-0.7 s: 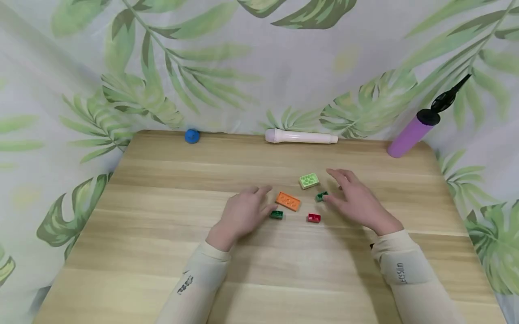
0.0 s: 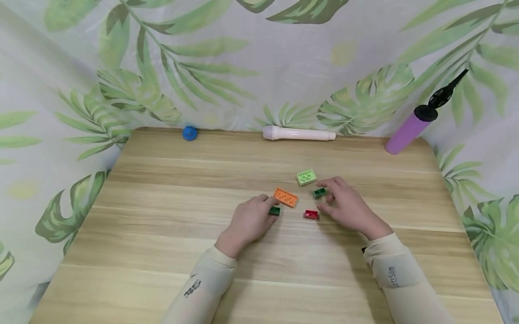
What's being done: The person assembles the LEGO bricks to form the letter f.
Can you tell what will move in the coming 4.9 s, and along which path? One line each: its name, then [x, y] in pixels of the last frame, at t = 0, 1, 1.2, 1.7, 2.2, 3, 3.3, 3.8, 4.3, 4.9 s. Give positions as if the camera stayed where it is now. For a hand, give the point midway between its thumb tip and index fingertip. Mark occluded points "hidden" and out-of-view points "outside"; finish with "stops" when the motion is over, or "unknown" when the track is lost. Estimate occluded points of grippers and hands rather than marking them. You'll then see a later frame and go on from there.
small red LEGO brick: [311, 214] [314, 213] [315, 209] [322, 202] [321, 197] [318, 202] [317, 197] [316, 196] [299, 196] [280, 207]
right hand: [306, 195] [298, 213] [300, 211] [307, 203] [304, 198] [303, 203] [301, 198] [302, 196] [288, 196] [270, 208]

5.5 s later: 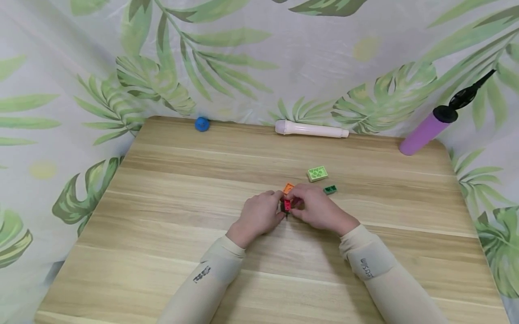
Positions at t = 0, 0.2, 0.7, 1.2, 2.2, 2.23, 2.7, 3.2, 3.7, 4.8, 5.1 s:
left hand: [274, 205] [274, 205] [274, 205] [275, 205] [272, 205] [272, 205] [270, 205] [271, 206] [274, 203] [272, 190] [271, 191]
right hand: [279, 206] [278, 206] [279, 208] [277, 208] [307, 176] [306, 176] [296, 184] [288, 192] [293, 190] [276, 194] [281, 195]

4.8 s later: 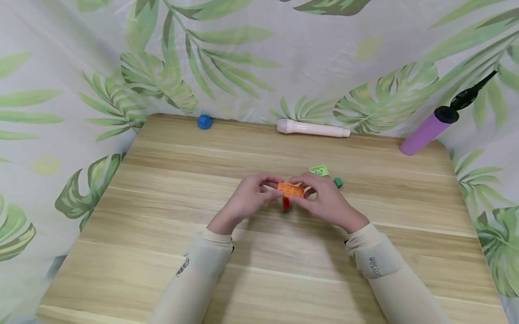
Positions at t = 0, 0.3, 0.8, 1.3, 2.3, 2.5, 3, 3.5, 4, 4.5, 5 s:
orange LEGO brick: [291, 190] [291, 189] [289, 197] [290, 200] [291, 201] [291, 200] stops
left hand: [274, 187] [273, 188] [272, 199] [271, 203] [271, 204] [271, 201] stops
right hand: [278, 192] [283, 192] [283, 197] [282, 200] [282, 201] [283, 201] [284, 200] [318, 181] [337, 171] [326, 177] [328, 181]

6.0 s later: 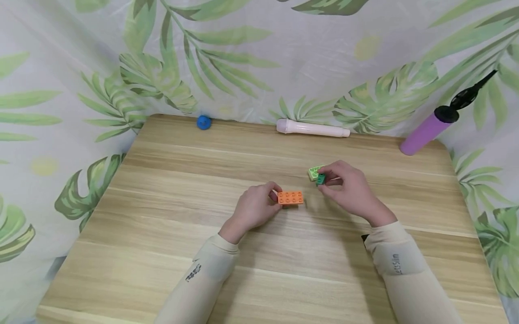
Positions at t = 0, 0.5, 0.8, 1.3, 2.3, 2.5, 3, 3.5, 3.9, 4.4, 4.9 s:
small dark green LEGO brick: [320, 180] [314, 179] [292, 194] [288, 196] stops
light green curved LEGO brick: [315, 172] [315, 172] [315, 172] [315, 172] [315, 172] [315, 172] [315, 172] [315, 172] [315, 172] [316, 172] [326, 178]
right hand: [309, 180] [302, 180] [282, 194] [277, 196] [278, 199] [278, 199] [292, 186] [324, 174] [322, 173] [309, 172] [318, 177]

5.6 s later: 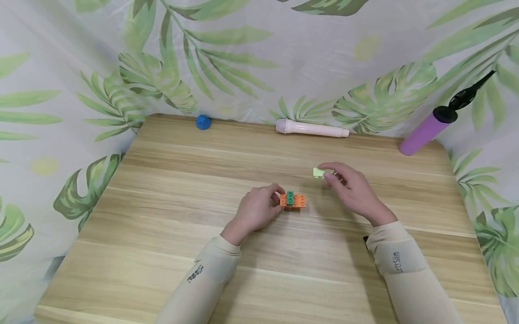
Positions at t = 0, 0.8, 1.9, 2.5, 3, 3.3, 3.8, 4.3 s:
light green curved LEGO brick: [321, 173] [321, 175] [298, 190] [296, 193] stops
right hand: [311, 171] [307, 177] [283, 192] [282, 194] [282, 195] stops

